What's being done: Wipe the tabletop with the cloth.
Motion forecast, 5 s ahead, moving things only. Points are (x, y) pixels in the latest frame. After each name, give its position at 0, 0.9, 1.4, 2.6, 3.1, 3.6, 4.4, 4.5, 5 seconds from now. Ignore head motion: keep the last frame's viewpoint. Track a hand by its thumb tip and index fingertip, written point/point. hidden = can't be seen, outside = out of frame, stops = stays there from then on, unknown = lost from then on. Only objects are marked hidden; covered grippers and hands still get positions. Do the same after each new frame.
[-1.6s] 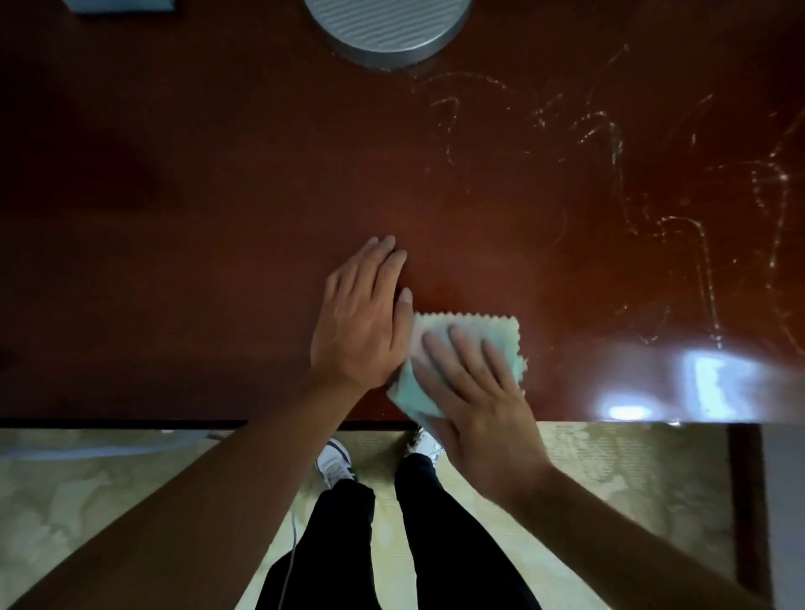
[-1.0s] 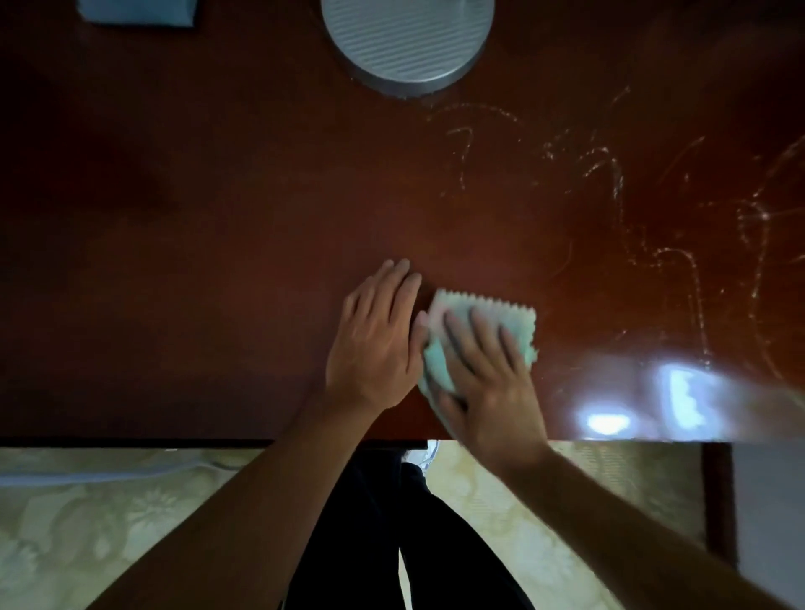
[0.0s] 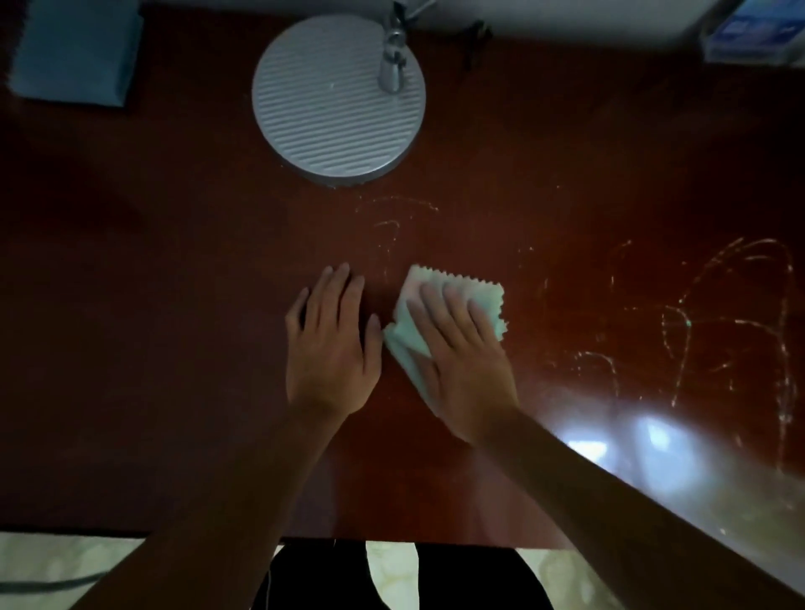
light green cloth with zigzag edges: (445, 326) (408, 219) (335, 223) (203, 54) (209, 100) (282, 326) (409, 238) (398, 264) (378, 264)
left hand: (368, 313)/(350, 280) (366, 311)/(346, 278) (350, 309)/(328, 284) (164, 229)/(161, 210) (155, 228)/(157, 212) (181, 303)/(188, 284) (234, 369)/(225, 338) stops
right hand: (416, 349)/(418, 299) (378, 234)/(382, 191) (317, 251)/(307, 208) (201, 76)/(180, 23) (204, 142)/(193, 86) (287, 368)/(250, 323) (382, 247)/(394, 201) (370, 278)/(383, 234) (343, 282)/(351, 234)

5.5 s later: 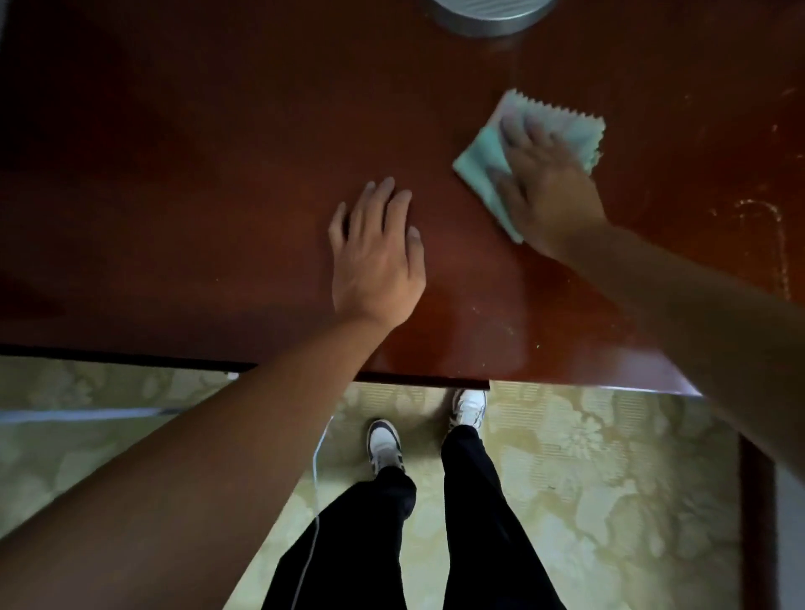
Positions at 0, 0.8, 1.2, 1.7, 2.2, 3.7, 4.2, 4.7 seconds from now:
light green cloth with zigzag edges: (528, 156) (504, 298) (372, 198) (269, 287) (651, 303) outside outside outside
left hand: (408, 229)/(401, 197) (425, 260)/(420, 237) (290, 287)/(284, 252) (207, 314)/(233, 275) (589, 294)/(604, 265) (741, 290)/(739, 255) outside outside
right hand: (497, 177)/(504, 132) (479, 317)/(473, 268) (343, 216)/(347, 170) (231, 330)/(233, 286) (608, 312)/(612, 270) outside outside outside

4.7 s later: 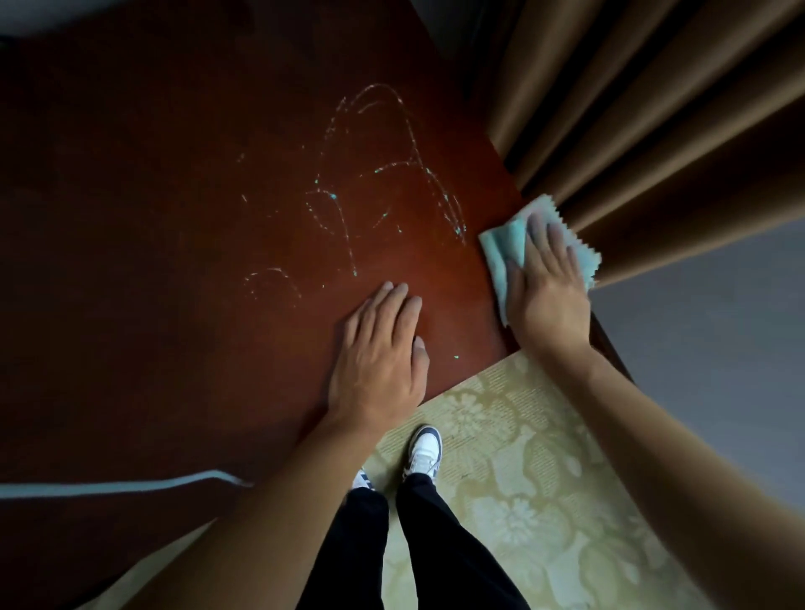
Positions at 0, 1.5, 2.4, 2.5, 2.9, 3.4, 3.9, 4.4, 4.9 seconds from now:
light green cloth with zigzag edges: (538, 255) (531, 298) (545, 278) (546, 278) (438, 325) (217, 336) (214, 333) (271, 293) (380, 226)
left hand: (415, 338)/(408, 297) (411, 335)/(405, 300) (412, 337)/(406, 302) (414, 335)/(408, 300) (370, 346)/(374, 309) (132, 312)/(119, 283) (140, 312)/(127, 284) (146, 314)/(120, 272) (295, 232)/(295, 190)
right hand: (513, 259)/(531, 230) (491, 321)/(500, 283) (526, 283)/(537, 253) (521, 284)/(531, 252) (400, 348)/(405, 309) (182, 367)/(188, 324) (179, 361)/(181, 322) (245, 312)/(257, 273) (353, 248)/(361, 205)

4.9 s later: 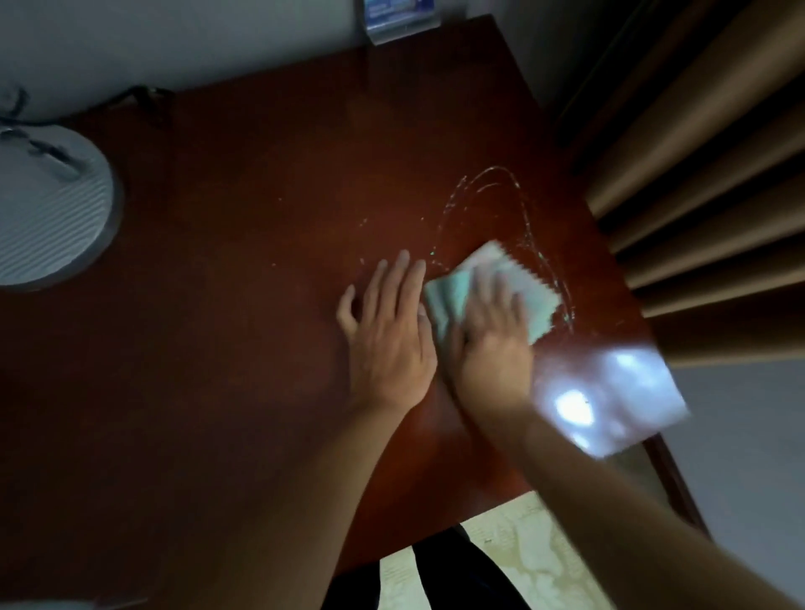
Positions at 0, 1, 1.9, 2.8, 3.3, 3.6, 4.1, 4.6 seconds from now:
light green cloth with zigzag edges: (491, 304) (598, 295) (574, 242) (521, 306) (380, 346) (412, 304) (385, 295) (403, 261)
left hand: (416, 305)/(418, 263) (436, 320)/(444, 277) (436, 315)/(441, 277) (440, 308)/(435, 280) (311, 300)/(319, 266) (322, 287)/(318, 260) (327, 293)/(328, 266) (323, 289)/(328, 259)
right hand: (460, 322)/(473, 281) (563, 304)/(582, 276) (549, 253)/(560, 230) (493, 328)/(501, 291) (348, 381)/(346, 334) (383, 328)/(388, 291) (348, 323)/(354, 287) (379, 292)/(384, 248)

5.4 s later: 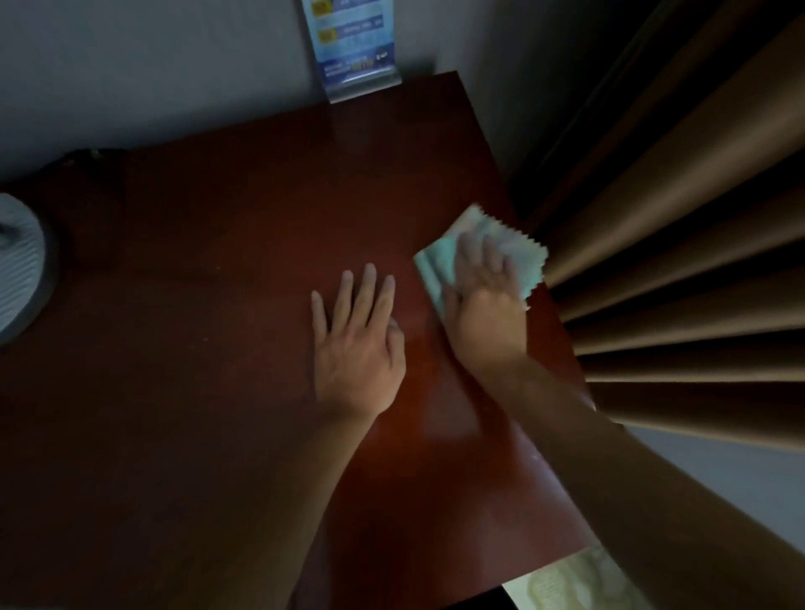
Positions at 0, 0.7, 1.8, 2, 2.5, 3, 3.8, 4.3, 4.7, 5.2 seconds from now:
light green cloth with zigzag edges: (481, 264) (454, 267) (473, 351) (441, 171) (384, 206) (272, 258) (221, 295) (268, 321) (350, 305) (378, 301)
left hand: (388, 322)/(384, 282) (383, 324)/(377, 279) (384, 323)/(379, 282) (382, 324)/(379, 280) (341, 336)/(334, 293) (167, 373)/(144, 351) (162, 369)/(141, 349) stops
right hand: (451, 283)/(463, 243) (436, 291)/(438, 251) (464, 380)/(442, 334) (420, 184)/(420, 152) (365, 225)/(361, 192) (266, 290)/(247, 256) (218, 331)/(190, 301) (266, 356)/(244, 328) (341, 339)/(328, 307) (368, 327)/(355, 296)

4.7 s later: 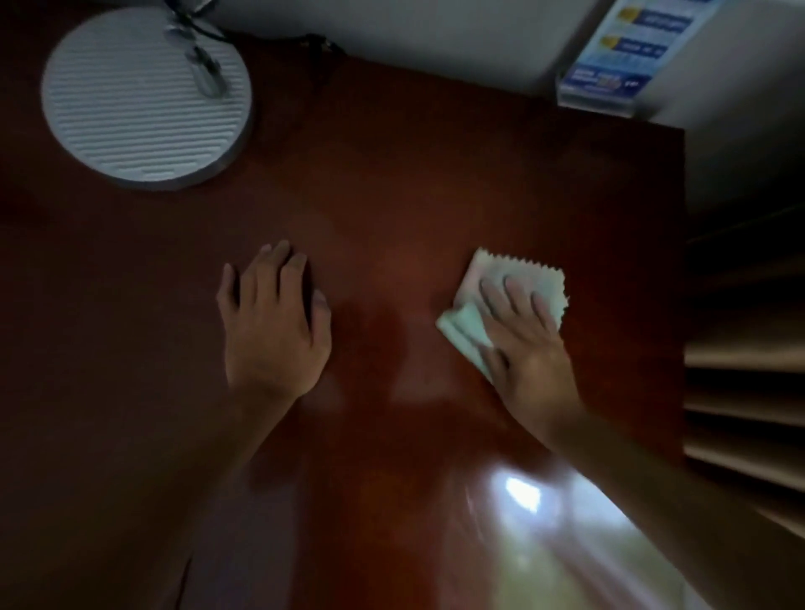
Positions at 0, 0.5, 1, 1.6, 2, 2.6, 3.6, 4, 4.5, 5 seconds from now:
light green cloth with zigzag edges: (504, 309) (531, 318) (564, 256) (558, 229) (541, 268) (525, 302) (232, 244) (166, 393) (126, 549) (87, 567)
left hand: (312, 290)/(291, 256) (311, 290)/(291, 254) (313, 292)/(290, 254) (313, 293)/(291, 255) (314, 291)/(292, 254) (313, 294)/(296, 256) outside outside outside outside
right hand: (481, 337)/(477, 300) (512, 338)/(506, 301) (537, 271)/(540, 239) (530, 247)/(547, 205) (515, 284)/(521, 245) (501, 330)/(507, 293) (207, 262)/(201, 212) (161, 416)/(147, 367) (100, 599)/(82, 532) outside/(24, 575)

